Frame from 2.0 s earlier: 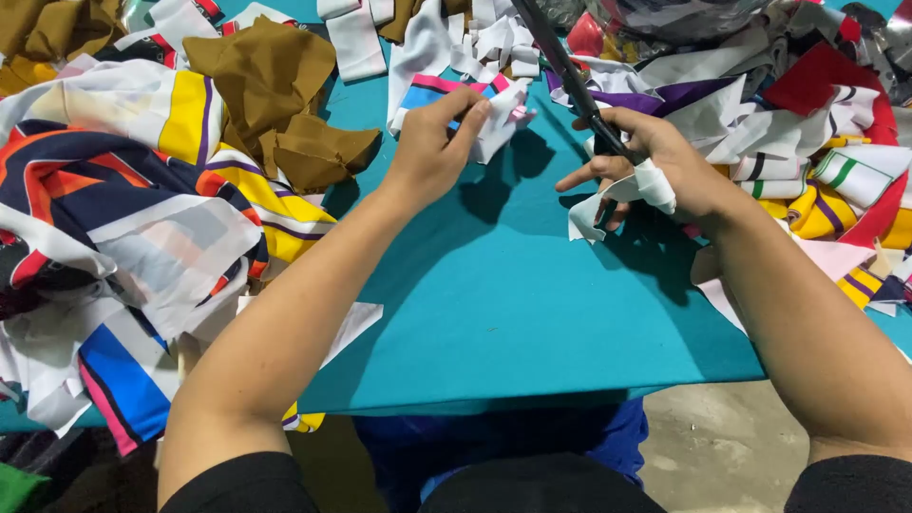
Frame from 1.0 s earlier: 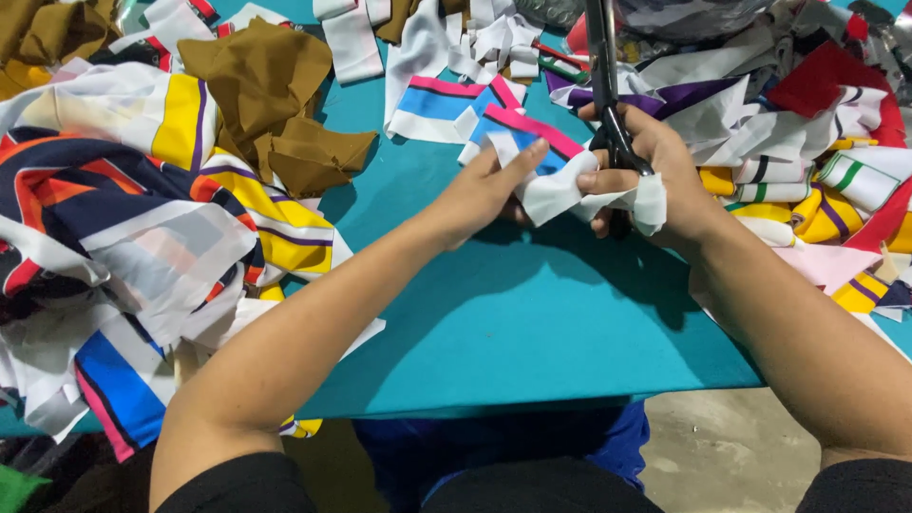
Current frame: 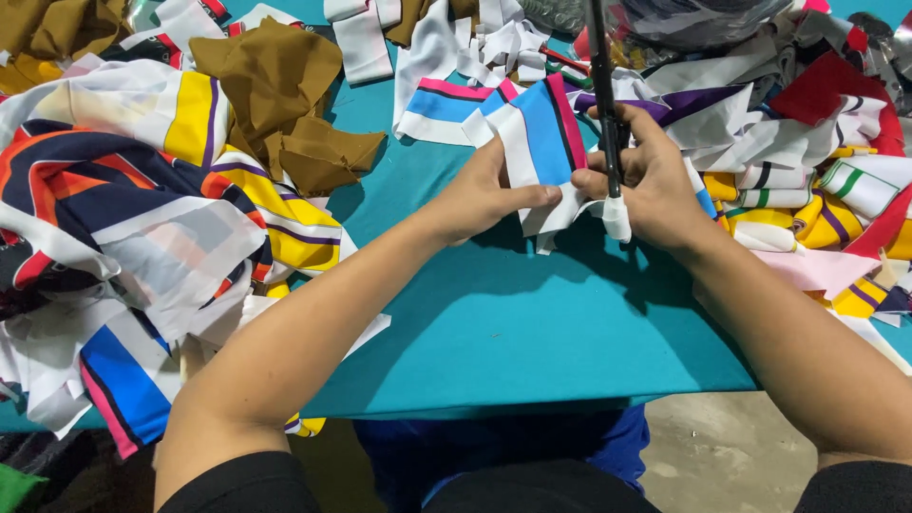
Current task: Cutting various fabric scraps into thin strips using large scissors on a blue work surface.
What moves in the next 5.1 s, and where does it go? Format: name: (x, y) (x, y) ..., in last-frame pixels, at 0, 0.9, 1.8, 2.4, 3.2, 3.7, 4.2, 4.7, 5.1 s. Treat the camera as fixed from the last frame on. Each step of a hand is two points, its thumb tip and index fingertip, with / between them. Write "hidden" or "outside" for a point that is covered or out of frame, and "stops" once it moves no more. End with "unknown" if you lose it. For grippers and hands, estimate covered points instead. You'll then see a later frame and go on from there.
large black scissors: (606, 105) (624, 100) (656, 39) (580, 118) (599, 78) (575, 110) (578, 132) (575, 129) (570, 126)
white fabric strip with blue and pink stripes: (536, 137) (531, 130) (517, 126) stops
left hand: (557, 192)/(551, 136) (544, 172)/(564, 160) (525, 164)/(553, 154) (521, 154)/(542, 114) (527, 158)/(548, 128) (528, 156)/(548, 126) (519, 152)/(540, 112) (518, 157)/(546, 126) (520, 158)/(546, 126)
right hand: (573, 180)/(593, 108) (578, 161)/(604, 103) (652, 145)/(698, 59) (574, 194)/(567, 167) (577, 135)/(573, 58) (581, 172)/(566, 119) (590, 200)/(565, 162) (594, 199)/(565, 164) (594, 194)/(562, 165)

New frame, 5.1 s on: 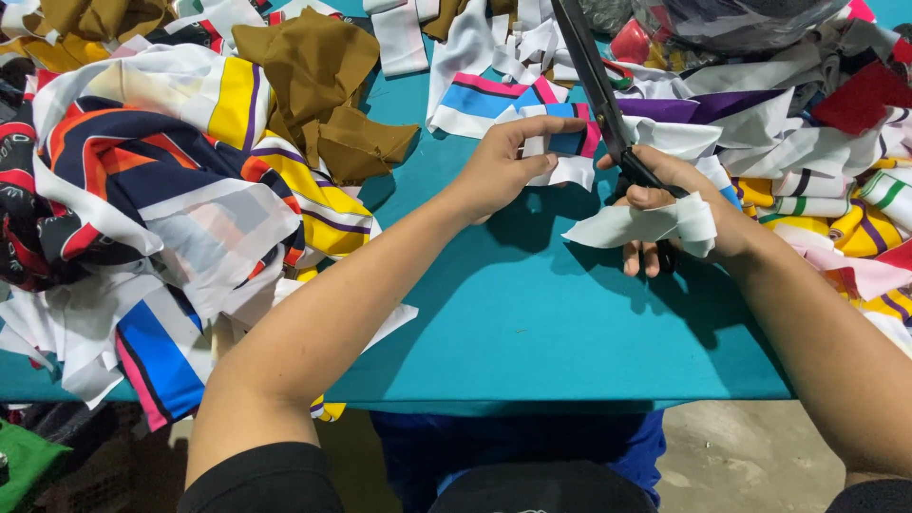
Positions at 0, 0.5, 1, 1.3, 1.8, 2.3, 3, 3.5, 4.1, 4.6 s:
large black scissors: (610, 125) (610, 125) (632, 132) (694, 100) (642, 102) (664, 113) (671, 114) (717, 82) (646, 112) (613, 149)
white fabric strip with blue and pink stripes: (553, 131) (555, 131) (558, 132) (560, 133) (577, 134) (587, 159) (598, 121) (596, 101) (575, 83) (431, 42)
left hand: (554, 156)/(582, 125) (555, 156)/(581, 124) (554, 155)/(578, 114) (563, 172)/(589, 138) (609, 218)/(637, 130) (518, 136)/(524, 106) (560, 38)/(554, 9) (631, 164)/(599, 170) (572, 142)/(581, 107) (425, 51)/(404, 6)
right hand: (632, 194)/(597, 165) (630, 193)/(597, 165) (626, 214)/(638, 134) (678, 199)/(709, 100) (614, 191)/(639, 114) (635, 206)/(649, 125) (626, 198)/(661, 114) (645, 190)/(681, 107) (608, 201)/(635, 118) (666, 205)/(595, 173)

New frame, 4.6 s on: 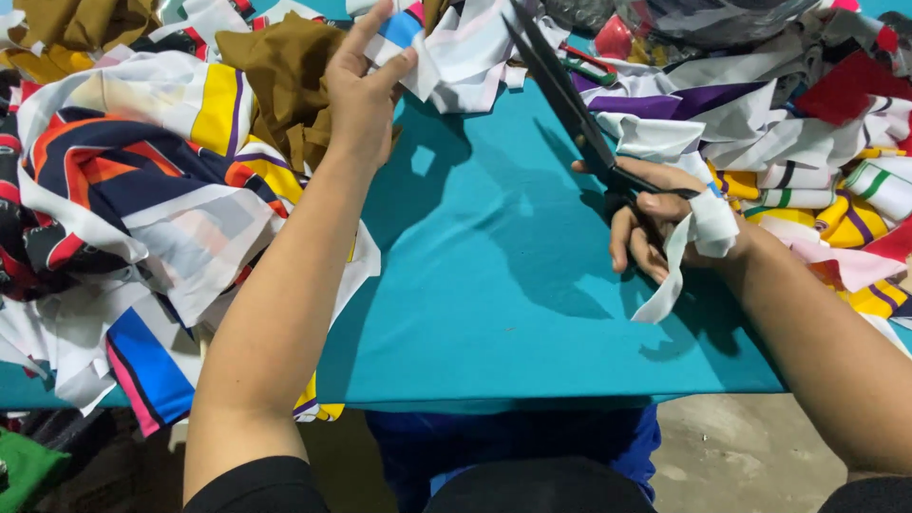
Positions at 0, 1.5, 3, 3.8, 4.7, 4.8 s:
large black scissors: (594, 147) (532, 208) (517, 213) (522, 205) stops
white fabric strip with blue and pink stripes: (413, 43) (451, 66) (451, 64) (468, 75) stops
left hand: (407, 52)/(386, 8) (433, 78)/(443, 38) (444, 93)/(444, 40) (465, 117)/(468, 43) stops
right hand: (646, 202)/(578, 171) (564, 244)/(516, 231) (569, 262)/(507, 241) (566, 272)/(517, 242) (543, 277)/(513, 242) (541, 279)/(513, 242)

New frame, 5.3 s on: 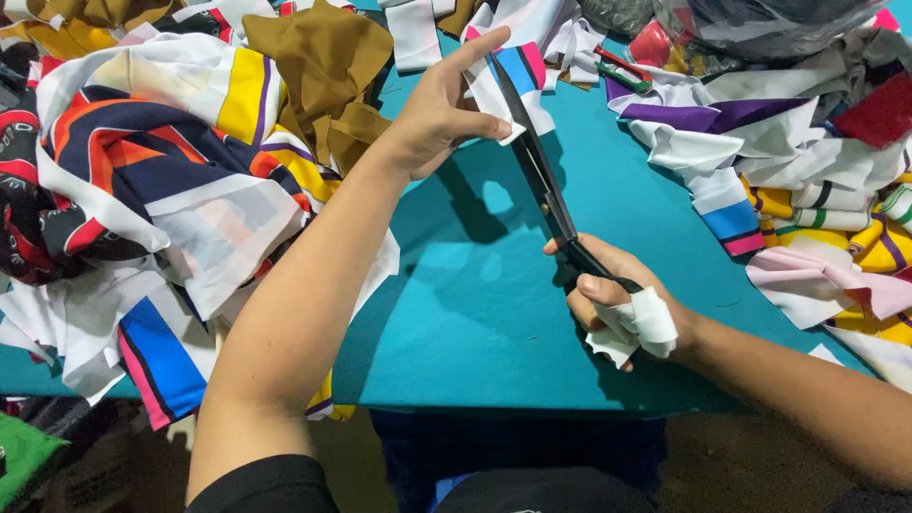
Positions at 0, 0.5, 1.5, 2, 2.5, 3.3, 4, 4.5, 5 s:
left hand: (508, 127)/(505, 37) (510, 127)/(501, 34) (502, 115)/(511, 49) (513, 130)/(512, 39) (510, 132)/(508, 37) (497, 106)/(514, 54) (505, 110)/(511, 49) (523, 124)/(509, 31) (523, 127)/(508, 27)

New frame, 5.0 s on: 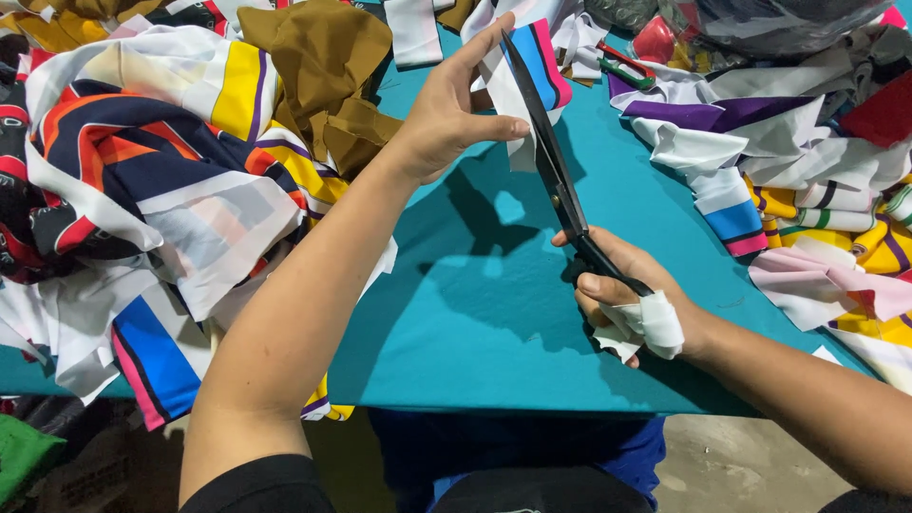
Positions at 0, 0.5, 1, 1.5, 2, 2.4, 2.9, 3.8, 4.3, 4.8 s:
white fabric strip with blue and pink stripes: (524, 77) (510, 60) (512, 63) (524, 75) (523, 73) (514, 67) (521, 69) (509, 55) (514, 57) (524, 67)
left hand: (525, 125)/(510, 21) (509, 93)/(513, 26) (508, 93)/(507, 24) (522, 113)/(510, 17) (523, 115)/(507, 15) (505, 89)/(501, 15) (520, 115)/(507, 14) (508, 89)/(507, 12) (512, 100)/(506, 14) (523, 114)/(509, 14)

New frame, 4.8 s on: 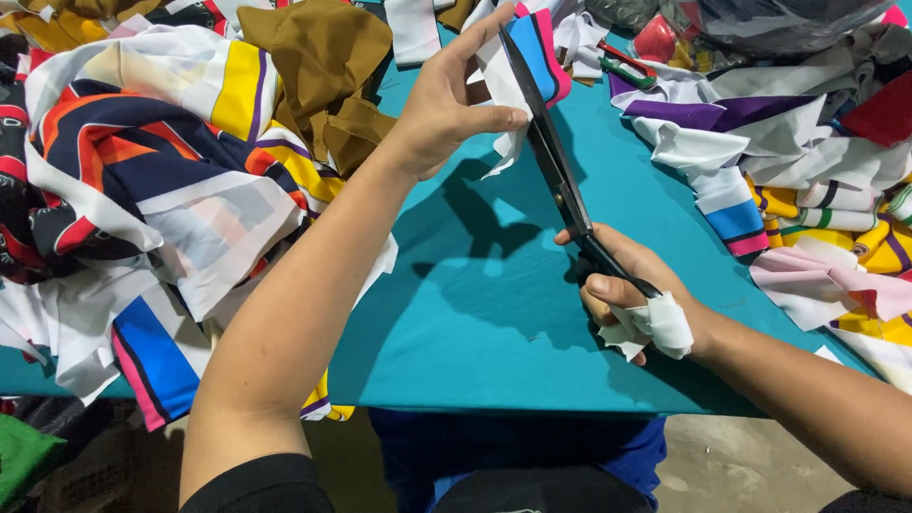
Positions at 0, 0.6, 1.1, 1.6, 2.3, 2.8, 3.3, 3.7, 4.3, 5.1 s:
white fabric strip with blue and pink stripes: (524, 66) (519, 57) (521, 63) (523, 61) (529, 65) (522, 51) stops
left hand: (523, 113)/(510, 13) (510, 89)/(507, 12) (519, 108)/(510, 14) (521, 112)/(512, 14) (531, 121)/(519, 14) (515, 96)/(509, 18) (530, 114)/(509, 11) (517, 87)/(505, 10) (516, 89)/(504, 15) (531, 103)/(506, 10)

